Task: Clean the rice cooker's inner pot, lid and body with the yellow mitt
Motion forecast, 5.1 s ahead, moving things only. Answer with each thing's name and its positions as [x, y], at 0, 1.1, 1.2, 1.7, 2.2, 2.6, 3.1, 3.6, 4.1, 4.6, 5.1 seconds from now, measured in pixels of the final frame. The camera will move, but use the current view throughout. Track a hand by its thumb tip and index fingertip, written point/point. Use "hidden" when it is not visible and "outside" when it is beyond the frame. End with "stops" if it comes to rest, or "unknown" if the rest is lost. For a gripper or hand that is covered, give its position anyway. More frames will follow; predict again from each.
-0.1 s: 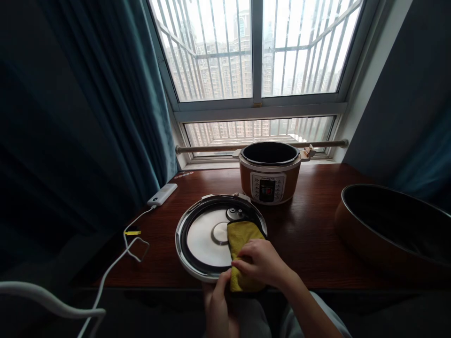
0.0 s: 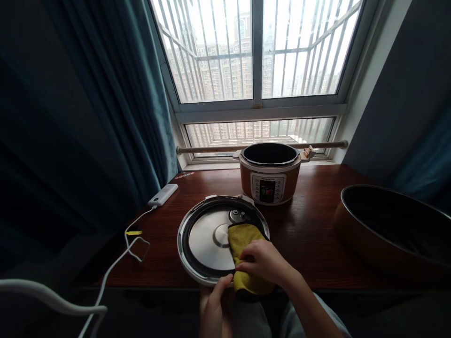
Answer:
round white and steel rice cooker lid: [223, 240] [220, 257] [220, 258] [220, 261] [222, 261] [221, 262] [221, 261] [222, 262] [223, 261] [223, 258] [223, 256]
yellow mitt with black trim: [249, 257] [242, 288] [248, 286] [254, 254] [230, 298] [247, 267] [213, 256] [225, 209] [253, 220] [203, 274] [224, 257]
left hand: [231, 274]/[219, 258] [197, 298]/[198, 273] [197, 300]/[195, 275] [197, 301]/[196, 274] [197, 302]/[198, 276] [195, 302]/[193, 274] [194, 301]/[192, 274] [194, 301]/[193, 274] [195, 295]/[196, 272] [192, 289]/[197, 271] [189, 275]/[196, 261]
right hand: [237, 268]/[241, 264] [227, 302]/[226, 295] [236, 300]/[235, 293] [256, 256]/[252, 255] [209, 308]/[211, 300] [239, 256]/[240, 256] [198, 258]/[204, 246] [230, 209]/[224, 203] [249, 233]/[246, 232] [213, 283]/[210, 284] [227, 267]/[231, 266]

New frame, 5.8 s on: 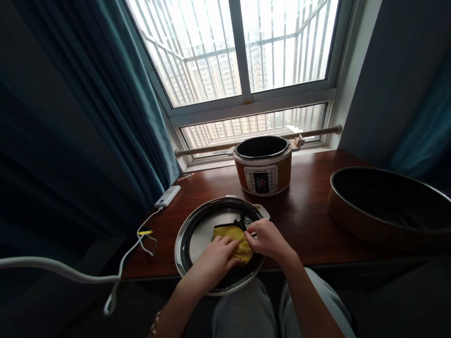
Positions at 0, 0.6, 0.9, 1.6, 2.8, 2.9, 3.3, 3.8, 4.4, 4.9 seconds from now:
yellow mitt with black trim: [233, 241] [209, 253] [191, 225] [234, 238] [188, 221] [181, 231] [212, 264] [237, 236] [300, 195] [262, 215]
left hand: [240, 260]/[244, 247] [200, 261]/[206, 263] [184, 222]/[184, 226] [229, 256]/[242, 249] [193, 227]/[193, 226] [191, 233]/[189, 233] [218, 267]/[219, 270] [233, 247]/[237, 241] [168, 270]/[168, 257] [166, 265]/[170, 263]
right hand: [246, 233]/[249, 241] [260, 236]/[247, 233] [260, 237]/[248, 233] [259, 236]/[247, 233] [260, 237]/[246, 232] [259, 237]/[246, 232] [260, 237]/[246, 234] [234, 257]/[225, 233] [306, 201]/[301, 205] [260, 221]/[262, 221]

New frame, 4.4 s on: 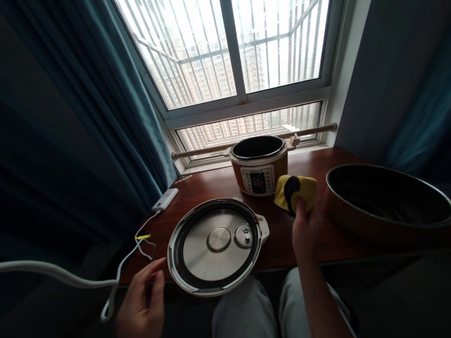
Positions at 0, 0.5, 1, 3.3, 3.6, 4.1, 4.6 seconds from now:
round white and steel rice cooker lid: [215, 247] [215, 246] [213, 248] [197, 224] [196, 238] [202, 238] [206, 244]
yellow mitt with black trim: [295, 194] [259, 216] [255, 218] [239, 205] [231, 214] [236, 220] [246, 229]
left hand: [164, 275]/[163, 262] [162, 270]/[167, 268] [169, 265]/[172, 263] unknown
right hand: [301, 200]/[296, 204] [257, 221]/[260, 222] [254, 226]/[253, 228] [241, 218]/[239, 206] [238, 225]/[233, 214] [250, 227]/[235, 214] [262, 235]/[245, 223]

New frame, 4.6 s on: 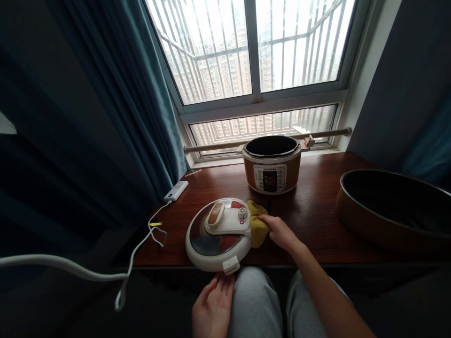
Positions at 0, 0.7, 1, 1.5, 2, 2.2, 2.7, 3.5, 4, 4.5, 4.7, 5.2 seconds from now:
yellow mitt with black trim: [257, 223] [258, 231] [232, 243] [278, 214] [226, 236] [225, 223] [224, 239] [213, 247] [198, 214] [229, 197] [231, 195] [192, 222]
right hand: [272, 230]/[256, 218] [267, 242]/[257, 230] [232, 273]/[224, 264] [280, 215]/[274, 222] [226, 257]/[221, 240] [221, 237]/[221, 222] [227, 249]/[225, 247] [239, 224]/[240, 204] [239, 225]/[239, 208] stops

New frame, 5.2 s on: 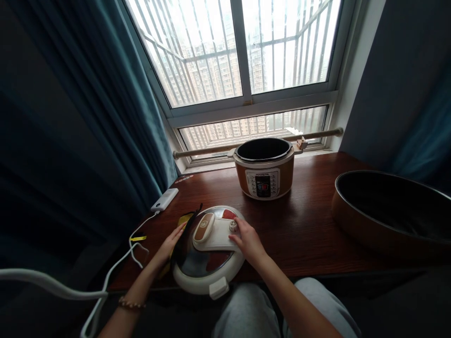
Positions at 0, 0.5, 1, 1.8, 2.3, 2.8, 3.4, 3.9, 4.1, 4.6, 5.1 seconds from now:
yellow mitt with black trim: [180, 237] [201, 271] [213, 270] [207, 283] [243, 244] [237, 244] [226, 249] [230, 255] [243, 262] [221, 204] [227, 205]
left hand: [186, 228]/[189, 223] [215, 285]/[215, 265] [226, 288]/[234, 272] [203, 290]/[205, 278] [246, 233]/[252, 223] [212, 227]/[203, 216] [208, 224]/[199, 221] [209, 223]/[198, 217] [209, 224]/[199, 219] [210, 223]/[199, 220] [209, 223]/[200, 224]
right hand: [232, 236]/[231, 219] [232, 237]/[231, 219] [239, 235]/[233, 214] [231, 249]/[217, 239] [260, 217]/[259, 208] [224, 247]/[228, 226] [212, 261]/[206, 248] [225, 266]/[215, 267] [244, 257]/[240, 252] [221, 212]/[216, 211] [224, 210]/[221, 206]

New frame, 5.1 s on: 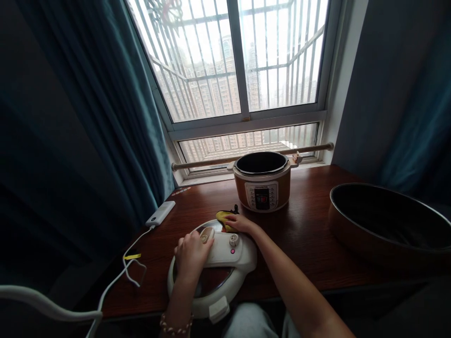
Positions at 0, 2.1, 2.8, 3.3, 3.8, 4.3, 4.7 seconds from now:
yellow mitt with black trim: [227, 219] [215, 284] [273, 231] [248, 235] [242, 245] [223, 275] [214, 286]
left hand: [210, 238]/[200, 239] [212, 239]/[201, 240] [211, 239]/[200, 240] [211, 240]/[200, 240] [210, 240]/[200, 240] [210, 239]/[200, 240] [212, 284]/[206, 267]
right hand: [224, 223]/[221, 219] [221, 304]/[209, 296] [269, 218]/[268, 215] [243, 239]/[238, 232] [232, 253]/[225, 241] [202, 307]/[189, 306] [229, 260]/[220, 268]

